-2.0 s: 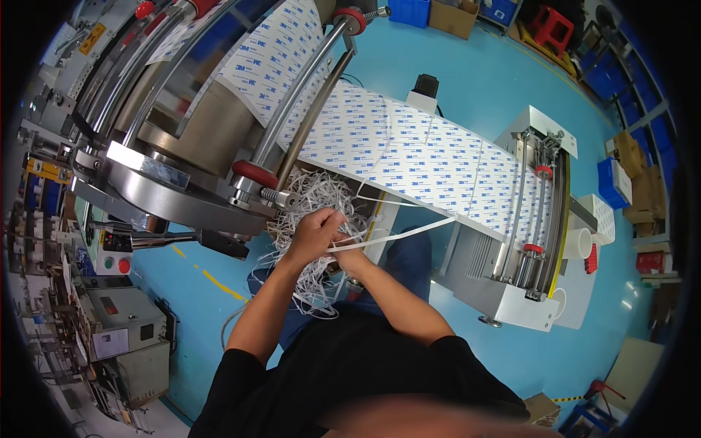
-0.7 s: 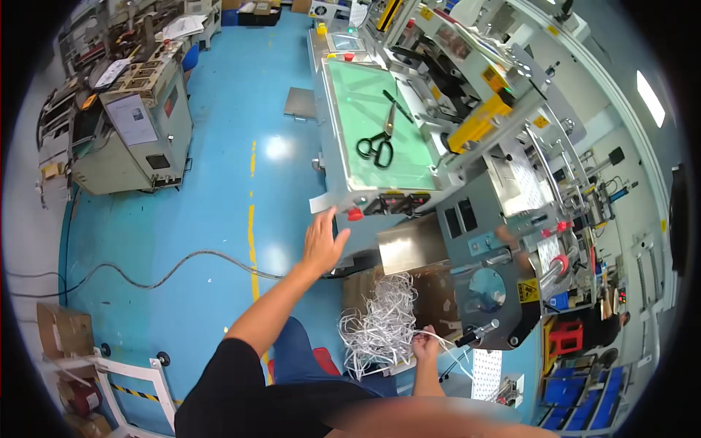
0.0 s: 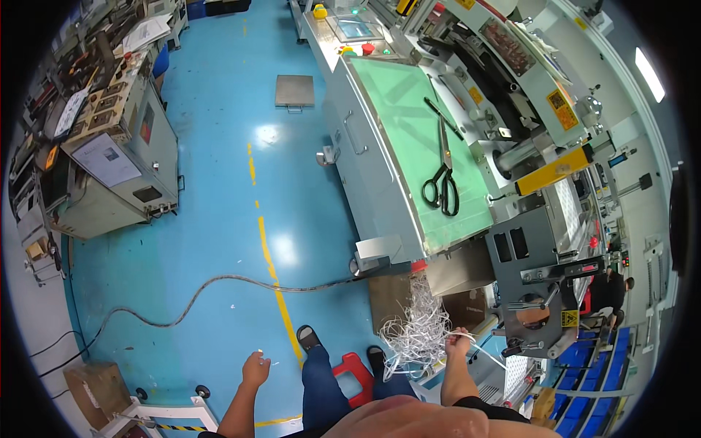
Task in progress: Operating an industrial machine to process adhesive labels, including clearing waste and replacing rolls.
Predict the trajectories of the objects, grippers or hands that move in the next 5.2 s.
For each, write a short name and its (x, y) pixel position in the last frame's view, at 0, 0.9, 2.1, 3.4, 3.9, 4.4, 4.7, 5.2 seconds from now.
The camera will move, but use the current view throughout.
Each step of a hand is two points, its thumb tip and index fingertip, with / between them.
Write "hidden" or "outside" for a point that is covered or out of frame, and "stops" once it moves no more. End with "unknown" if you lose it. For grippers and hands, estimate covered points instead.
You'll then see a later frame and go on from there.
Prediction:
white waste trim strip: (471, 341) (454, 334) hidden hidden hidden hidden hidden hidden
left hand: (270, 362)/(262, 355) (265, 353)/(259, 350) (205, 111)/(205, 111) outside/(248, 0) outside outside stops
right hand: (465, 329)/(463, 327) (436, 318)/(434, 317) (306, 289)/(306, 293) (261, 73)/(261, 79) (271, 40)/(271, 45) (258, 39)/(256, 43) (271, 25)/(271, 28) (322, 14)/(322, 18)

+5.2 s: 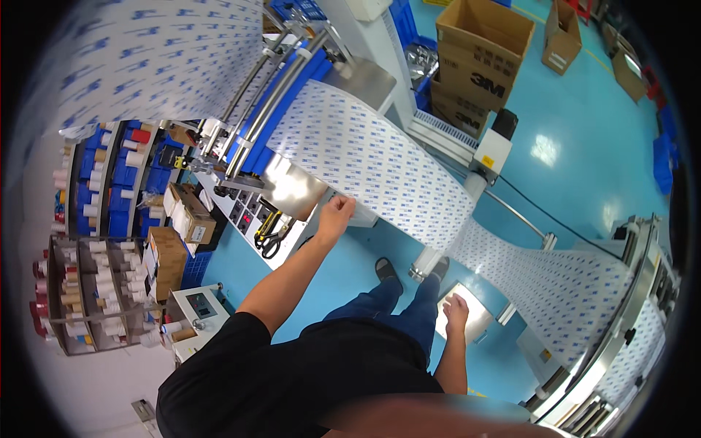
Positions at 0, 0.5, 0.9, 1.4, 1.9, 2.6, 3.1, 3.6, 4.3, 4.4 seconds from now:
large white 3M tape roll: (121, 60) (121, 60) (121, 60) (121, 60) (70, 127) (77, 131) (43, 150) (68, 143) (79, 138) (79, 138)
left hand: (351, 201)/(350, 207) (313, 230)/(312, 223) (75, 296)/(65, 260) unknown
right hand: (451, 298)/(452, 293) (445, 203)/(443, 197) (516, 14)/outside unknown

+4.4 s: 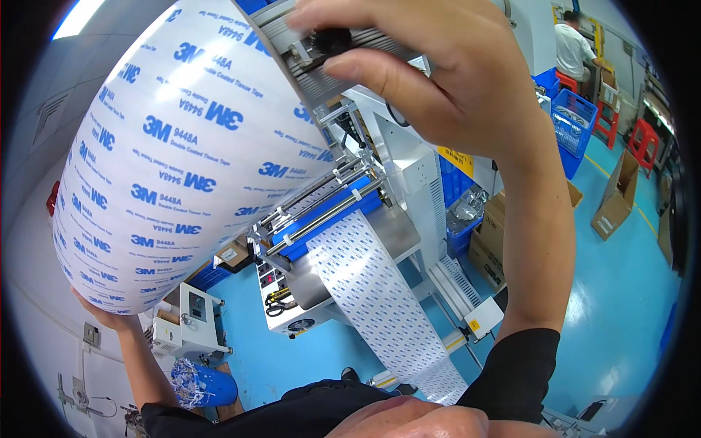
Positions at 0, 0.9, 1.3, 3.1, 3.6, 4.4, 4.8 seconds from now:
large white 3M tape roll: (181, 159) (177, 159) (177, 154) (160, 170) (183, 143) (171, 146) (153, 150)
black locking knob: (332, 39) (328, 39) (328, 37) hidden (326, 33) (308, 31) (329, 34)
left hand: (77, 289)/(77, 259) (77, 289)/(76, 257) (76, 287)/(77, 255) (66, 280)/(67, 260) (117, 262)/(91, 218) (114, 269)/(84, 225) unknown
right hand: (338, 51)/(313, 11) (339, 49)/(315, 13) (339, 49)/(314, 16) (325, 69)/(300, 35) (348, 56)/(325, 13) (343, 54)/(336, 19) (374, 82)/(371, 5)

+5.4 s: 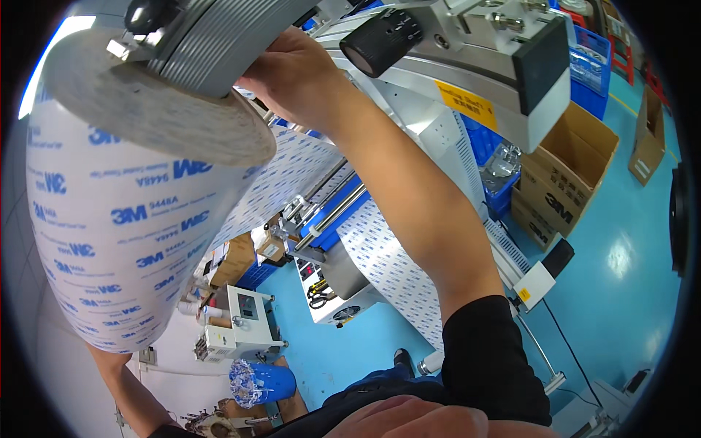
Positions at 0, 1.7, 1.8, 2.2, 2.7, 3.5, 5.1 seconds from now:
large white 3M tape roll: (131, 192) (164, 198) (163, 198) (164, 200) (163, 173) (126, 200) (74, 281)
left hand: (128, 323)/(102, 295) (137, 332)/(113, 301) (134, 333)/(110, 303) (143, 314)/(114, 281) (131, 316)/(109, 270) (91, 303)/(94, 274) (132, 321)/(100, 273)
right hand: (215, 68)/(201, 62) (259, 19)/outside (252, 8)/outside (292, 14)/outside (358, 168)/(343, 123) (244, 124)/outside unknown

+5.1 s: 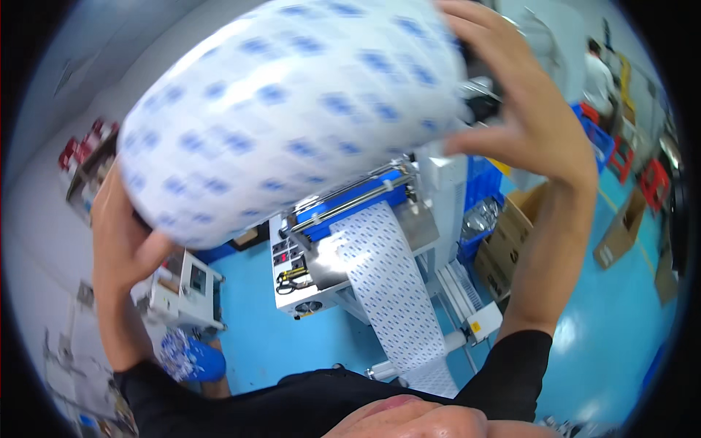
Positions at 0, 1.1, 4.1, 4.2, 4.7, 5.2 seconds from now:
large white 3M tape roll: (290, 120) (114, 221) (114, 221) (114, 221) (316, 100) (145, 171)
left hand: (175, 218)/(157, 161) (152, 214)/(112, 181) (155, 219)/(131, 173) (158, 217)/(133, 173) (162, 244)/(117, 179) (164, 234)/(145, 182)
right hand: (443, 143)/(442, 24) (158, 201)/(148, 190) unknown

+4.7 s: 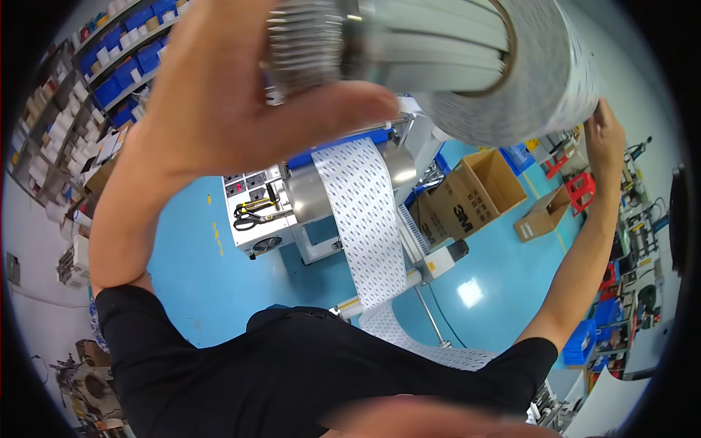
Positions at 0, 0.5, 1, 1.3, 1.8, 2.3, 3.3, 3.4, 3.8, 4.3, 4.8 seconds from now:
large white 3M tape roll: (526, 71) outside (522, 53) (522, 53) (522, 53) (522, 53) hidden hidden hidden hidden hidden
left hand: (386, 123)/outside (395, 105)/outside (393, 99)/(415, 41) (368, 80)/outside (311, 188)/(285, 149) outside unknown
right hand: (587, 111)/(589, 92) (391, 75)/outside (478, 138)/(512, 59) (405, 83)/outside (279, 437)/outside outside outside outside outside outside outside

